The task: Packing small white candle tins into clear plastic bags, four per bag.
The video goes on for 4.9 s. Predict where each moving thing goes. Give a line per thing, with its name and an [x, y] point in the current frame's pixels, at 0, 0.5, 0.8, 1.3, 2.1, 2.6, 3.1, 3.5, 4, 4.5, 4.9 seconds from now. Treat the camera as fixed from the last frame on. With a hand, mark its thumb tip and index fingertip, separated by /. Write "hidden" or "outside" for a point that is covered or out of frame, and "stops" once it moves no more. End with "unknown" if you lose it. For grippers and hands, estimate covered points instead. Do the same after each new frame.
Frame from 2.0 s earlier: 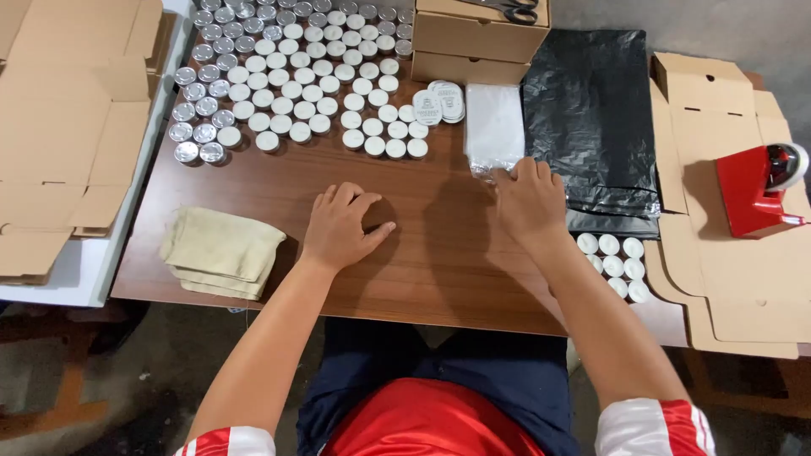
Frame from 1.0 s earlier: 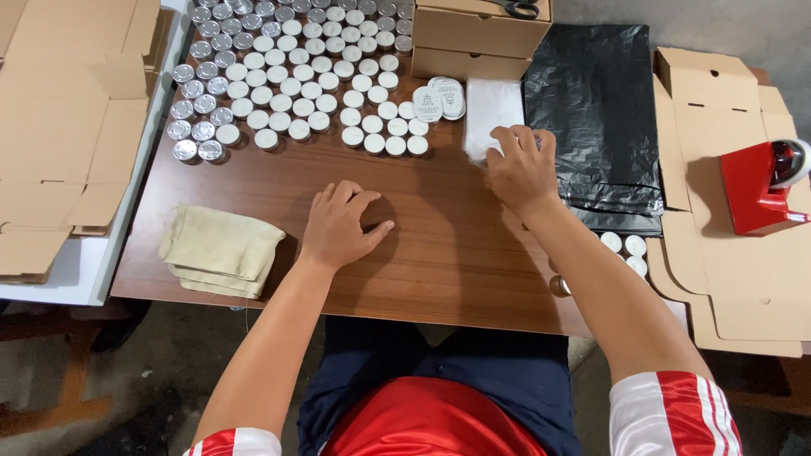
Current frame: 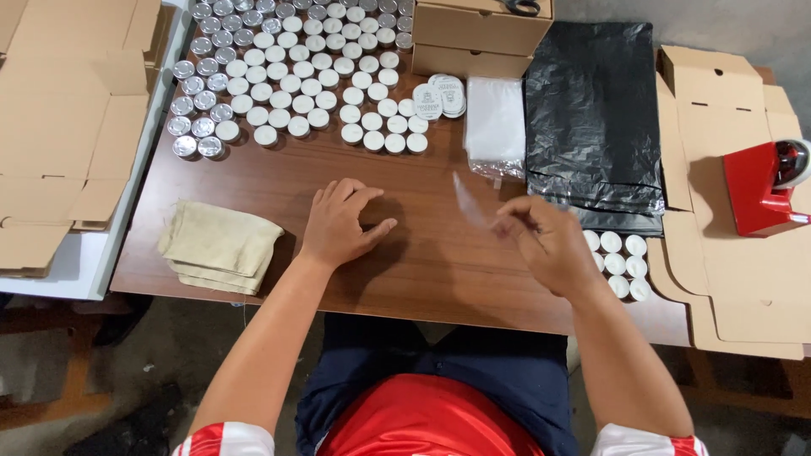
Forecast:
clear plastic bag: [473, 203] [437, 259] [413, 262] [415, 259] [399, 243] [404, 248] [405, 247] [403, 249] [404, 247] [415, 240] [417, 239]
white candle tin: [563, 286] [567, 285] [569, 285] [517, 285] [481, 260] [475, 269] [458, 264] [454, 255] stops
left hand: [390, 222]/[378, 195] [428, 254]/[432, 239] [407, 259]/[409, 223] [439, 300]/[436, 271] [421, 260]/[425, 242] [435, 269]/[434, 256] [435, 274]/[440, 263] [444, 294]/[440, 281] [437, 290]/[442, 287] [442, 289]/[425, 258] [438, 280]/[417, 223]
right hand: [502, 219]/[495, 213] [505, 237]/[504, 218] [559, 288]/[568, 279] [508, 294]/[515, 281] [475, 267]/[478, 249] [469, 282]/[474, 258] [452, 279]/[461, 255] [460, 274]/[464, 251] [462, 268]/[464, 248] [455, 271]/[457, 260] [452, 267]/[457, 260]

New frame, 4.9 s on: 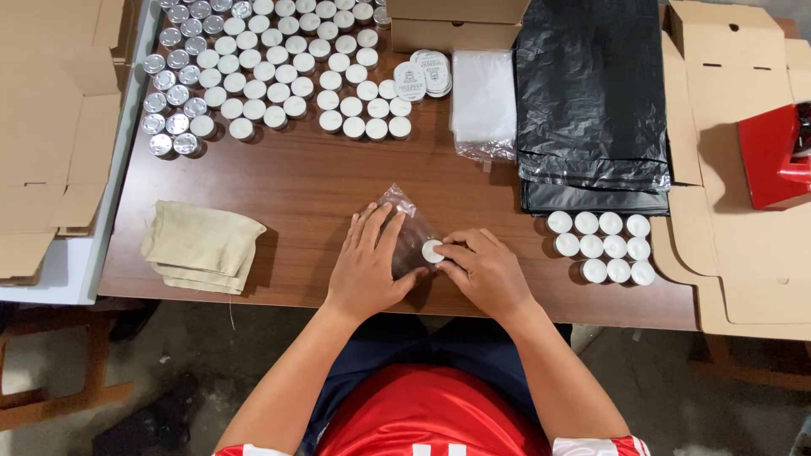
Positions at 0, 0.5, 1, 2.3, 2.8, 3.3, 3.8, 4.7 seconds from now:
clear plastic bag: [400, 233] [406, 233] [405, 234] [419, 231] [429, 230] [425, 230] [423, 229] [418, 223]
white candle tin: [433, 251] [431, 246] [425, 245] [416, 217] stops
white candle tin: [566, 244] [566, 244] [566, 244] [564, 245] [482, 271] [437, 262] [418, 246] [408, 227]
left hand: [426, 274]/[401, 216] [433, 287]/[404, 214] [429, 285]/[402, 215] [435, 279]/[411, 214] [430, 275]/[416, 213] [419, 280]/[419, 214] [418, 277]/[419, 211] [438, 279]/[411, 213]
right hand: [440, 260]/[444, 252] [452, 252]/[456, 263] [439, 274]/[433, 263] [558, 261]/[568, 244] [477, 283]/[482, 271] [436, 279]/[448, 270] [433, 287]/[429, 274] [552, 248]/[560, 222]

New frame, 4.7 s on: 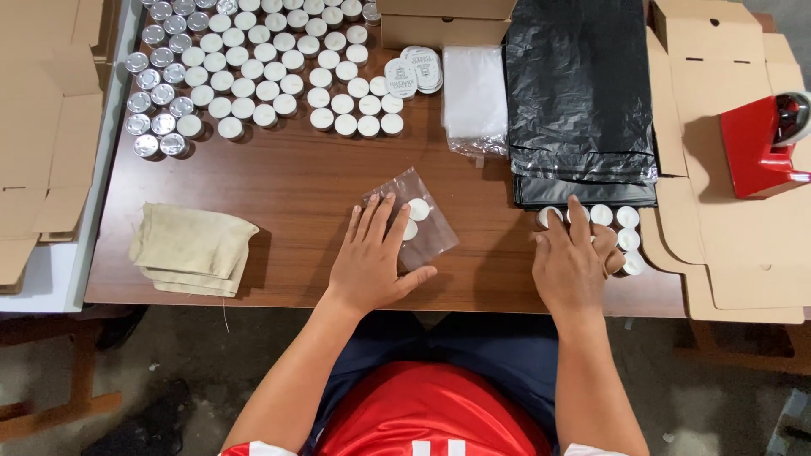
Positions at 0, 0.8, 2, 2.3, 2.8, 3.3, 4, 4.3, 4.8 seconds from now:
white candle tin: [408, 229] [408, 229] [408, 229] [408, 229] [408, 229] [408, 229] [408, 229] [408, 229] [392, 209]
white candle tin: [549, 217] [438, 251] [421, 212] [416, 206] stops
white candle tin: [587, 262] [587, 262] [587, 262] [574, 265] [554, 271] [439, 245] [423, 240] [416, 240] [402, 229]
left hand: [435, 275]/[406, 209] [422, 266]/[408, 208] [412, 260]/[412, 258] [416, 260]/[410, 260] [417, 258]/[408, 247] [410, 255]/[408, 253] stops
right hand: [546, 241]/[553, 216] [438, 260]/[445, 252] [428, 276]/[433, 257] [530, 264]/[545, 257] [546, 281]/[554, 274] [434, 252]/[445, 249] [434, 252]/[432, 249] [432, 253]/[432, 256] [433, 270]/[419, 253]

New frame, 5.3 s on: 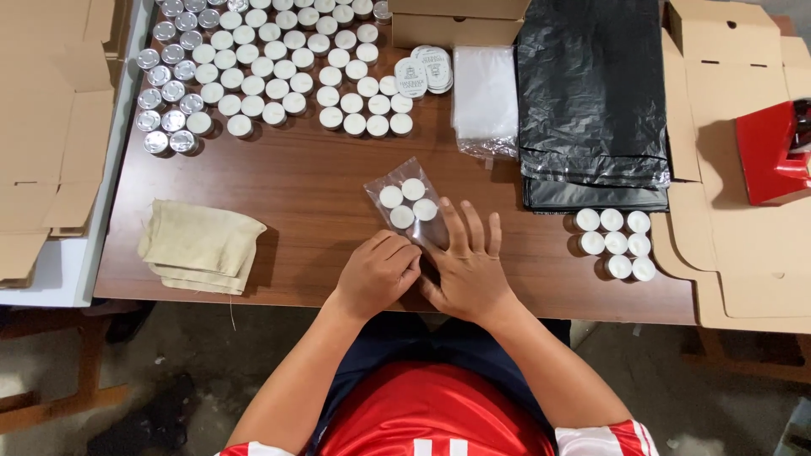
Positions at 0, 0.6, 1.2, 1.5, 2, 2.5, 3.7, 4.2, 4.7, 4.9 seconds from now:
white oval printed label: [411, 77] [411, 77] [411, 77] [411, 77] [411, 77] [411, 77] [409, 77] [407, 70] [456, 214] [458, 250]
left hand: [419, 252]/[415, 257] [417, 250]/[415, 254] [406, 257]/[408, 254] [387, 261]/[403, 238] [388, 248]/[399, 234] [385, 237]/[394, 240] [389, 238]/[389, 242] [392, 240]/[389, 241] [431, 259]/[416, 232] [415, 247]/[414, 236]
right hand: [416, 278]/[420, 238] [419, 282]/[432, 225] [440, 270]/[451, 260] [445, 255]/[441, 218] [464, 242]/[455, 219] [458, 214]/[448, 216] [430, 104]/[419, 77] [419, 78]/[408, 67] [478, 223]/[478, 218] [480, 259]/[470, 262]

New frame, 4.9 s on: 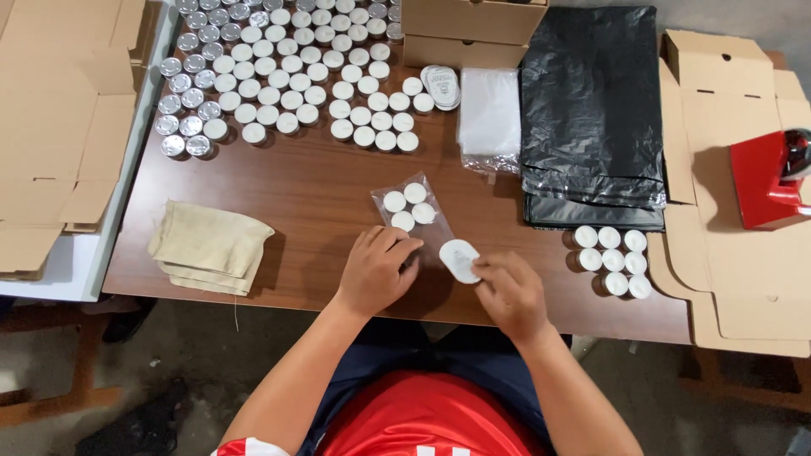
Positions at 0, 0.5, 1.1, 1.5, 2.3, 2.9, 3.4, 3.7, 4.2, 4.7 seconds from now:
clear plastic bag: [413, 218] [415, 219] [412, 217] [410, 213] [409, 213] [412, 215] [414, 216] [414, 214] [422, 229] [432, 244]
white candle tin: [414, 193] [414, 193] [414, 193] [414, 193] [414, 193] [414, 193] [414, 193] [414, 192] [428, 227] [442, 263]
white candle tin: [394, 200] [394, 200] [394, 200] [394, 200] [394, 200] [394, 200] [394, 200] [393, 201] [406, 232] [419, 262]
white candle tin: [423, 213] [423, 213] [423, 213] [423, 213] hidden hidden hidden hidden hidden [446, 239]
white candle tin: [403, 220] [403, 220] [403, 220] [403, 220] hidden hidden hidden hidden hidden [422, 239]
white oval printed label: [460, 260] [449, 271] [427, 241] [421, 232] [414, 212] [415, 212] [415, 212] [414, 213] [422, 229] hidden
left hand: [417, 256]/[417, 245] [422, 258]/[422, 239] [412, 255]/[417, 249] [412, 253]/[416, 252] [410, 254]/[414, 255] [423, 270]/[412, 245] [397, 254]/[404, 253] [397, 244]/[403, 241] [400, 239]/[405, 235] [408, 215]/[414, 209]
right hand: [481, 270]/[471, 272] [469, 274]/[464, 282] [440, 247]/[447, 259] [436, 239]/[444, 248] [422, 231]/[436, 235] [449, 240]/[451, 238] [458, 252]/[444, 234] [457, 238]/[443, 217] [440, 235]/[440, 234] [449, 217]/[448, 219]

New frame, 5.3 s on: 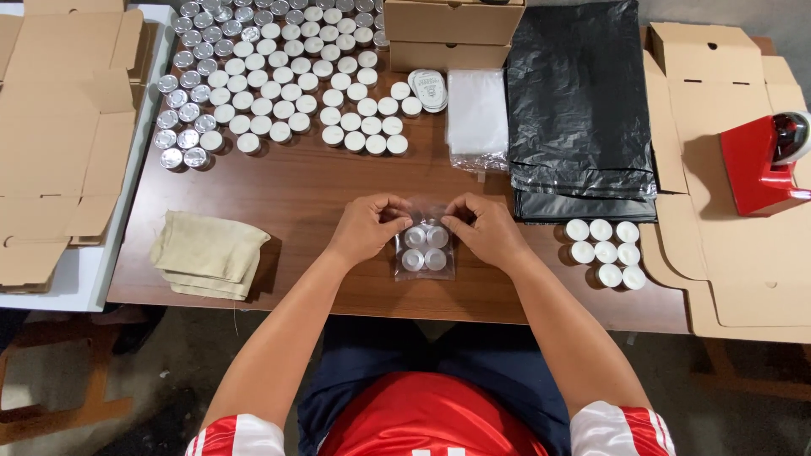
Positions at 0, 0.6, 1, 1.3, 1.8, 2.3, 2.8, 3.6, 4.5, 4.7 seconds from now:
red tape dispenser: [763, 166] [763, 166] [763, 166] [763, 166] [763, 166] [768, 160] [769, 159] [585, 131] [581, 138] [581, 138]
left hand: [407, 223]/[409, 207] [397, 236]/[403, 231] [393, 240]/[395, 242] [381, 244]/[393, 241] [437, 284]/[436, 248] stops
right hand: [447, 219]/[446, 213] [454, 233]/[447, 230] [454, 239]/[448, 240] [453, 243]/[450, 245] [452, 243]/[452, 247] [765, 165]/outside [748, 182]/[792, 182] [562, 160]/[610, 152] [617, 128]/[610, 146] [617, 150]/[611, 167]

